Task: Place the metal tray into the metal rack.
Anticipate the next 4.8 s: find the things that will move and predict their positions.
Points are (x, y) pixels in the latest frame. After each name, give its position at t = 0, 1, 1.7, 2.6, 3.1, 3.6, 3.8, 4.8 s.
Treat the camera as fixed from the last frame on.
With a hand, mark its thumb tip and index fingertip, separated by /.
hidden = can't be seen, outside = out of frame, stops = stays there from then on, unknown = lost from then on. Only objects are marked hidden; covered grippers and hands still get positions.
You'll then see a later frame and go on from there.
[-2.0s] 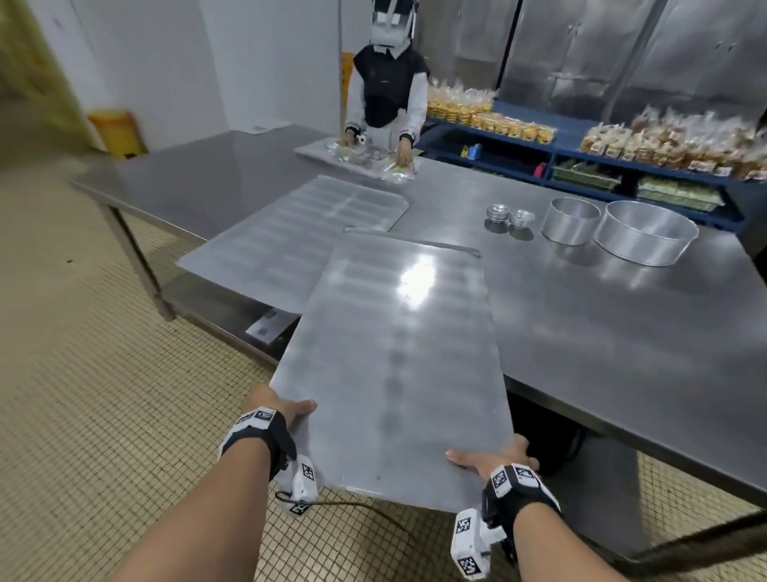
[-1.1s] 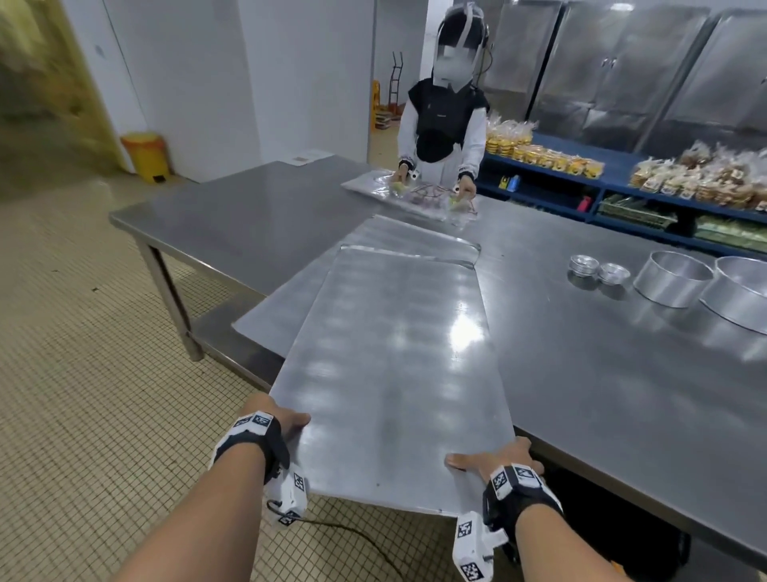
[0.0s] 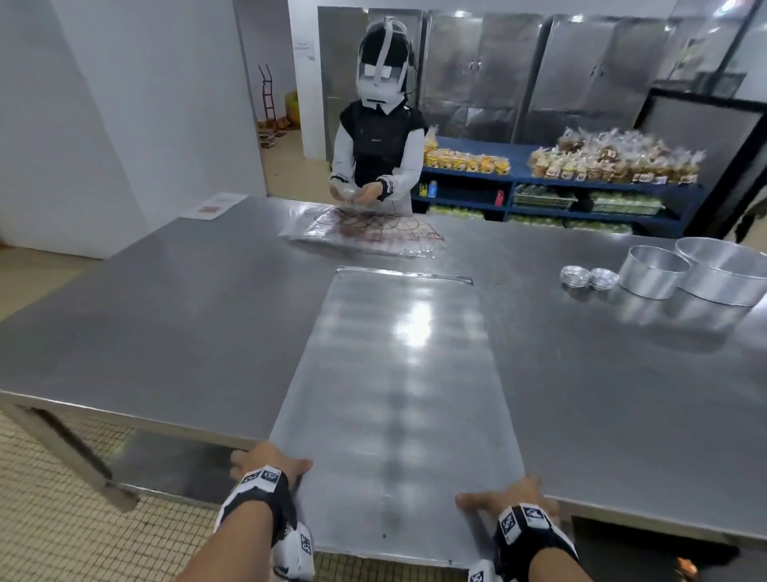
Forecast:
flat metal baking tray: (399, 390) (396, 433) (405, 476) (409, 461) (511, 483) outside outside hidden
left hand: (311, 458)/(268, 460) (301, 531)/(263, 532) (302, 557)/(272, 561) (327, 454)/(299, 460) (419, 445)/(388, 446) (615, 483)/(576, 464) (728, 526)/(681, 489) outside
right hand: (458, 504)/(527, 491) outside/(548, 574) outside (504, 495)/(539, 525) (633, 561)/outside outside outside unknown

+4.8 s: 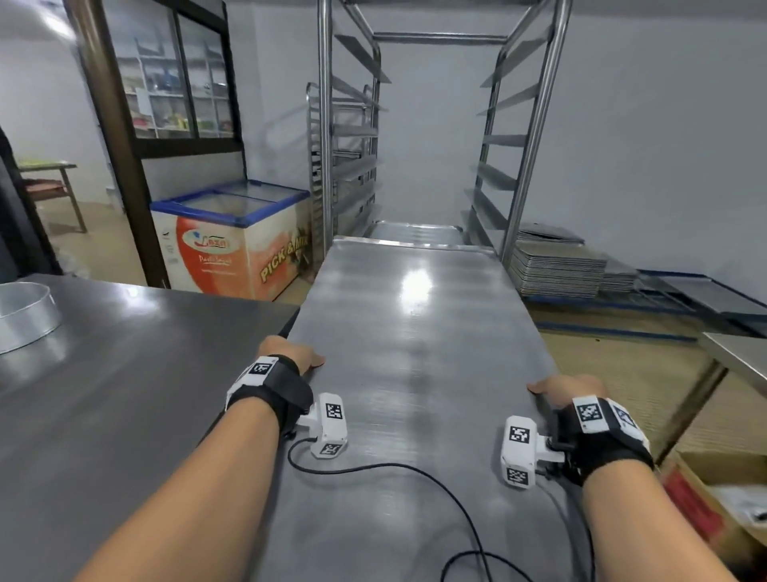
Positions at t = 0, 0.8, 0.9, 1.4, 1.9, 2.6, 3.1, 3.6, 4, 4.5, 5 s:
flat metal baking tray: (419, 366) (407, 296) (410, 289) (414, 261) (415, 257) (407, 242) (413, 242) (415, 230) (417, 222) (419, 218) (419, 216)
left hand: (325, 357)/(291, 357) (344, 293)/(335, 292) (347, 286)/(336, 286) (363, 257)/(343, 256) (367, 247)/(346, 246) (404, 287)/(388, 271) (377, 302)/(394, 282) (387, 279)/(399, 262) (390, 266)/(402, 251) (391, 255)/(402, 242) (397, 255)/(400, 238)
right hand: (525, 386)/(543, 398) (488, 319)/(496, 318) (486, 311)/(493, 311) (481, 274)/(488, 275) (478, 261)/(485, 265) (423, 276)/(444, 275) (438, 311)/(431, 282) (439, 286)/(431, 265) (439, 272)/(432, 255) (437, 262)/(432, 249) (431, 255)/(434, 249)

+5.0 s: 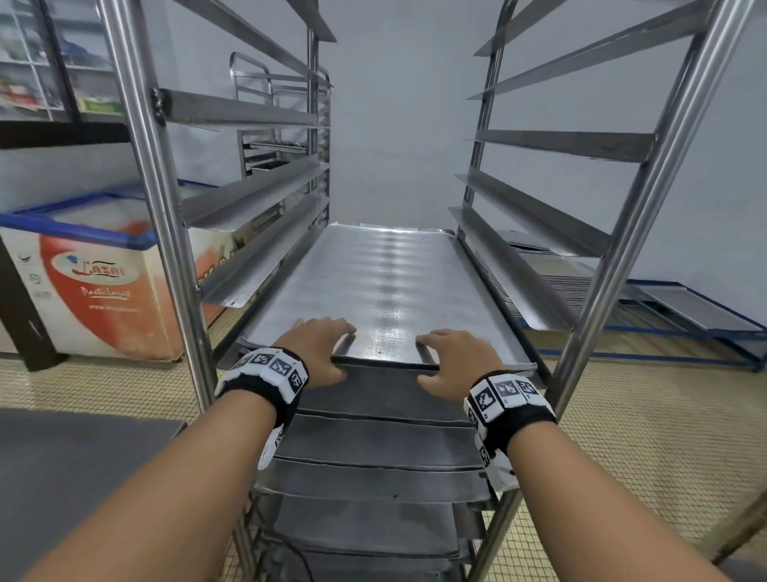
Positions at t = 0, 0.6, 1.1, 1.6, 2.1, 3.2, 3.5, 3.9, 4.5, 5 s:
flat metal baking tray: (388, 282) (384, 282) (385, 264) (388, 240) (383, 221) (373, 189) (380, 184) (384, 180) (386, 172) (390, 170)
tall metal tray rack: (391, 270) (391, 261) (393, 248) (393, 229) (387, 215) (379, 188) (383, 183) (387, 179) (389, 172) (392, 169)
left hand: (348, 371)/(354, 327) (199, 237)/(175, 239) (218, 222)/(203, 224) (255, 204)/(241, 207) (267, 189)/(255, 193) (302, 168)/(296, 168) (313, 167)/(305, 166) (324, 164)/(316, 165) (335, 161)/(327, 161) (342, 159)/(337, 159)
right hand: (418, 376)/(421, 354) (589, 273)/(612, 277) (583, 262)/(595, 269) (540, 234)/(553, 238) (498, 214)/(509, 218) (454, 186)/(462, 188) (452, 182)/(459, 184) (451, 178)/(457, 179) (446, 175)/(452, 174) (444, 170)/(449, 170)

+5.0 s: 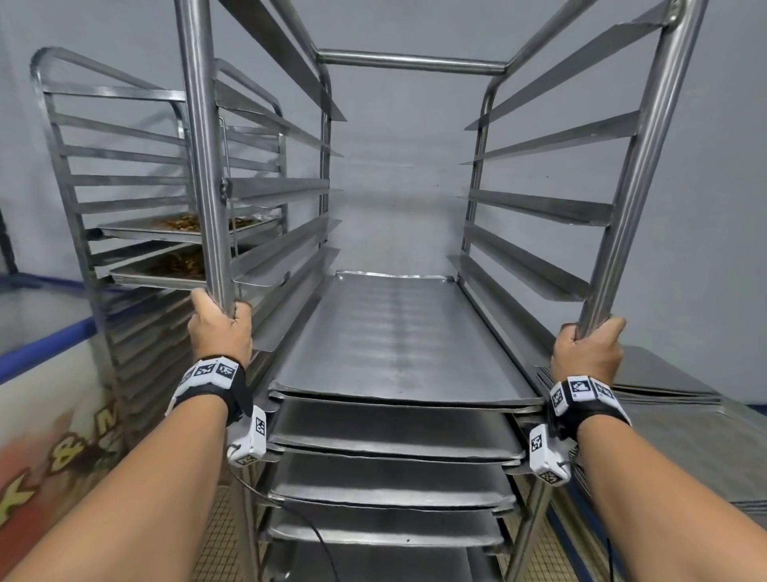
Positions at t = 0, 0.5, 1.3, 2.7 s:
flat metal baking tray: (398, 328) (411, 290) (407, 261) (406, 252)
tall metal tray rack: (400, 307) (413, 273) (408, 248) (408, 241)
left hand: (232, 304)/(216, 304) (281, 274)/(266, 275) (317, 250)/(307, 251) (327, 244)/(319, 242)
right hand: (581, 329)/(598, 328) (545, 294)/(557, 292) (507, 265)/(515, 265) (491, 256)/(500, 257)

